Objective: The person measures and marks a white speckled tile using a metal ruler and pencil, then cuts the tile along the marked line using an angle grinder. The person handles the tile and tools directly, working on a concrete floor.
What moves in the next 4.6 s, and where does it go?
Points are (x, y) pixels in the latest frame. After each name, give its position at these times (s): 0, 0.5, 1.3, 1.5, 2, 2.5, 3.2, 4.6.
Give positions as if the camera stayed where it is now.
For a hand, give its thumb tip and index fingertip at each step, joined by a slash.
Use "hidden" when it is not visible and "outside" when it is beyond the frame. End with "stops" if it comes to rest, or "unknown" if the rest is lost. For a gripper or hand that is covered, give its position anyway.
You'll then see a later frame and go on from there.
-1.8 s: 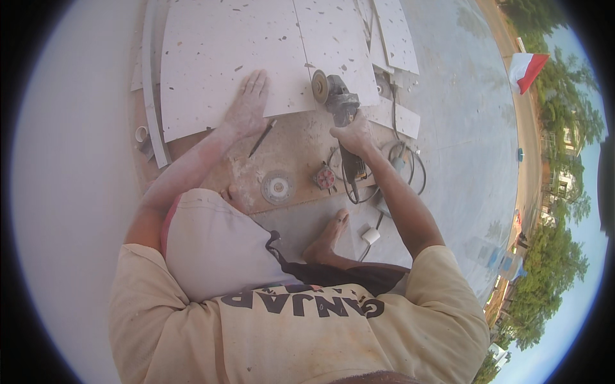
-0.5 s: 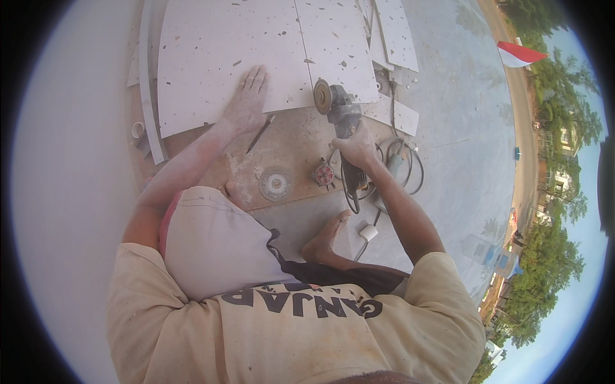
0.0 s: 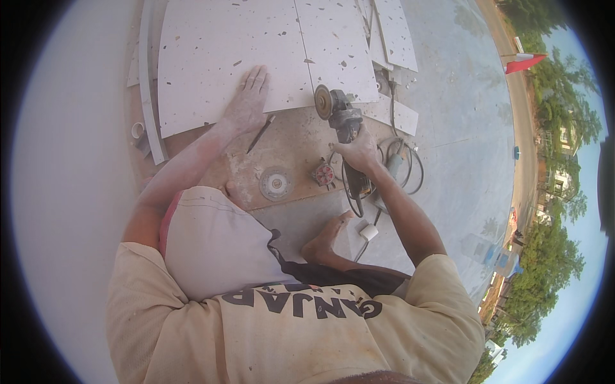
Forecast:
angle grinder: (349, 132) (348, 133) (347, 125) (347, 125) (347, 123) (347, 122) (345, 113) (344, 105)
right hand: (339, 146)/(357, 127) (339, 147)/(359, 128) (339, 140)/(355, 122) (338, 140)/(356, 121) (338, 137)/(354, 121) (339, 134)/(354, 120) (336, 125)/(353, 112) (334, 117)/(353, 105)

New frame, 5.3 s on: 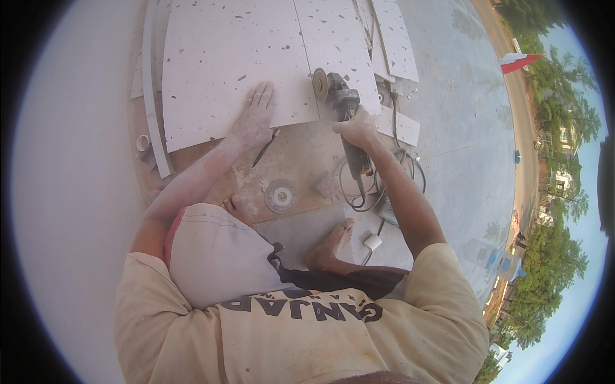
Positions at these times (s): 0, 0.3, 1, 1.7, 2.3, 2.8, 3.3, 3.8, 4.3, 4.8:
angle grinder: (347, 113) (347, 112) (345, 108) (345, 104) (343, 97) (343, 96) (342, 93) (342, 87) stops
right hand: (336, 126)/(354, 114) (337, 124)/(353, 114) (337, 121)/(353, 111) (335, 118)/(351, 109) (334, 110)/(351, 99) (333, 110)/(352, 98) (333, 107)/(350, 95) (331, 102)/(349, 90) stops

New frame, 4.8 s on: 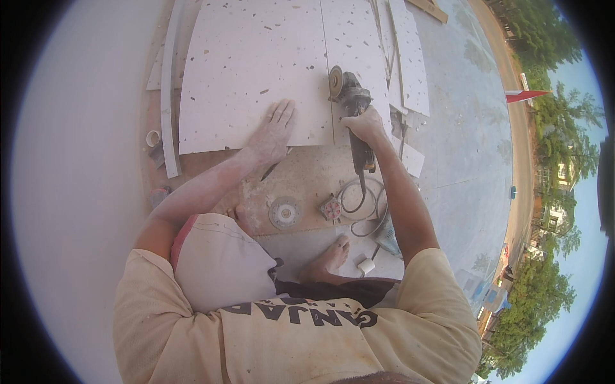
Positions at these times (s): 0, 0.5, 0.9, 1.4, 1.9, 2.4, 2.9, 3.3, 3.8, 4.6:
angle grinder: (357, 109) (357, 106) (357, 100) (357, 98) (357, 95) (356, 92) (356, 88) (355, 87) (355, 82) (354, 81)
right hand: (346, 122)/(363, 113) (346, 118)/(361, 113) (346, 114)/(359, 109) (347, 112)/(359, 106) (347, 108)/(359, 102) (346, 103)/(358, 98) (344, 101)/(359, 97) (343, 101)/(363, 94) (343, 95)/(357, 91) (344, 94)/(358, 90)

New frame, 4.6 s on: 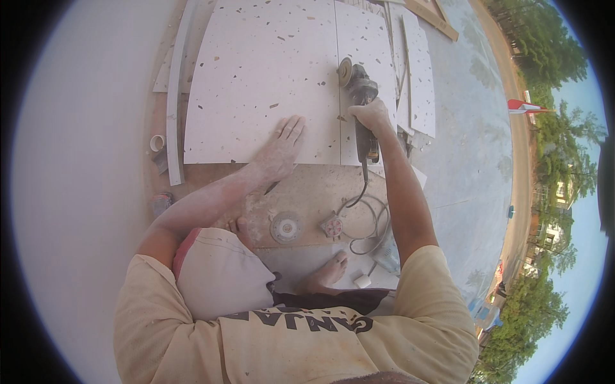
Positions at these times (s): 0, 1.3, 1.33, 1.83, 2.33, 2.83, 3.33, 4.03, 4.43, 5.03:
angle grinder: (363, 99) (364, 90) (364, 90) (363, 88) (363, 85) (364, 82) (364, 80) (363, 78) (364, 76) (364, 72)
left hand: (292, 159)/(303, 126) (291, 158)/(303, 127) (291, 158)/(303, 127) (289, 159)/(303, 127) (290, 159)/(303, 127) (287, 116)/(265, 81) (251, 64)/(216, 46) (254, 62)/(218, 46) (255, 61)/(221, 43) (257, 62)/(222, 43)
right hand: (353, 112)/(366, 108) (352, 101)/(365, 97) stops

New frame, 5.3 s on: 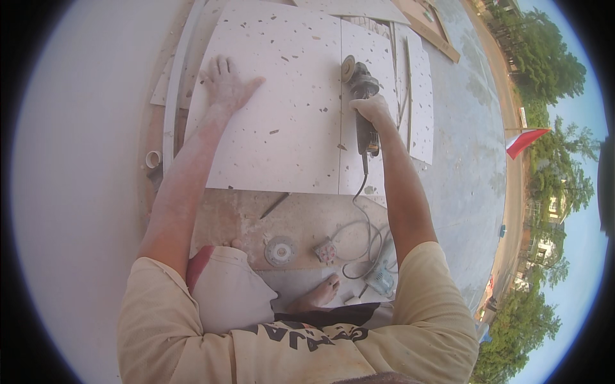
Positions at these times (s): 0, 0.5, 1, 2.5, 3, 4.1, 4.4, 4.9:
angle grinder: (366, 95) (367, 91) (366, 87) (365, 78) (364, 76) (364, 70) stops
right hand: (354, 107)/(365, 106) (353, 102)/(365, 101) (355, 100)/(365, 98) (354, 89)/(364, 89) (355, 86)/(363, 87) (354, 80)/(362, 81) stops

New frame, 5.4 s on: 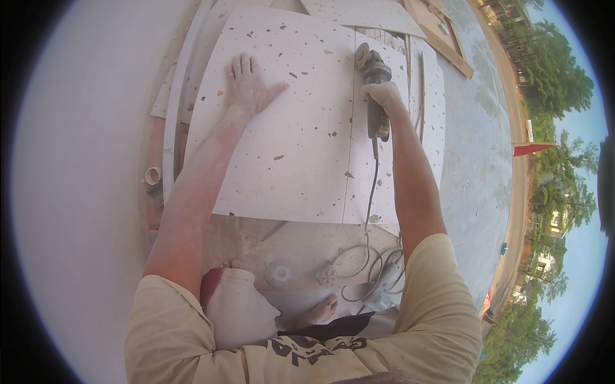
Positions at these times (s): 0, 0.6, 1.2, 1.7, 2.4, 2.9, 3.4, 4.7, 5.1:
angle grinder: (377, 83) (374, 79) (374, 76) (375, 73) (373, 69) (375, 68) (376, 71) (373, 62) (373, 58)
right hand: (366, 93)/(373, 95) (366, 89)/(374, 90) (363, 85)/(372, 86) (364, 82)/(373, 83) (363, 79)/(373, 81) (365, 76)/(373, 78) (365, 80)/(373, 83) (364, 72)/(372, 73) (363, 67)/(370, 67)

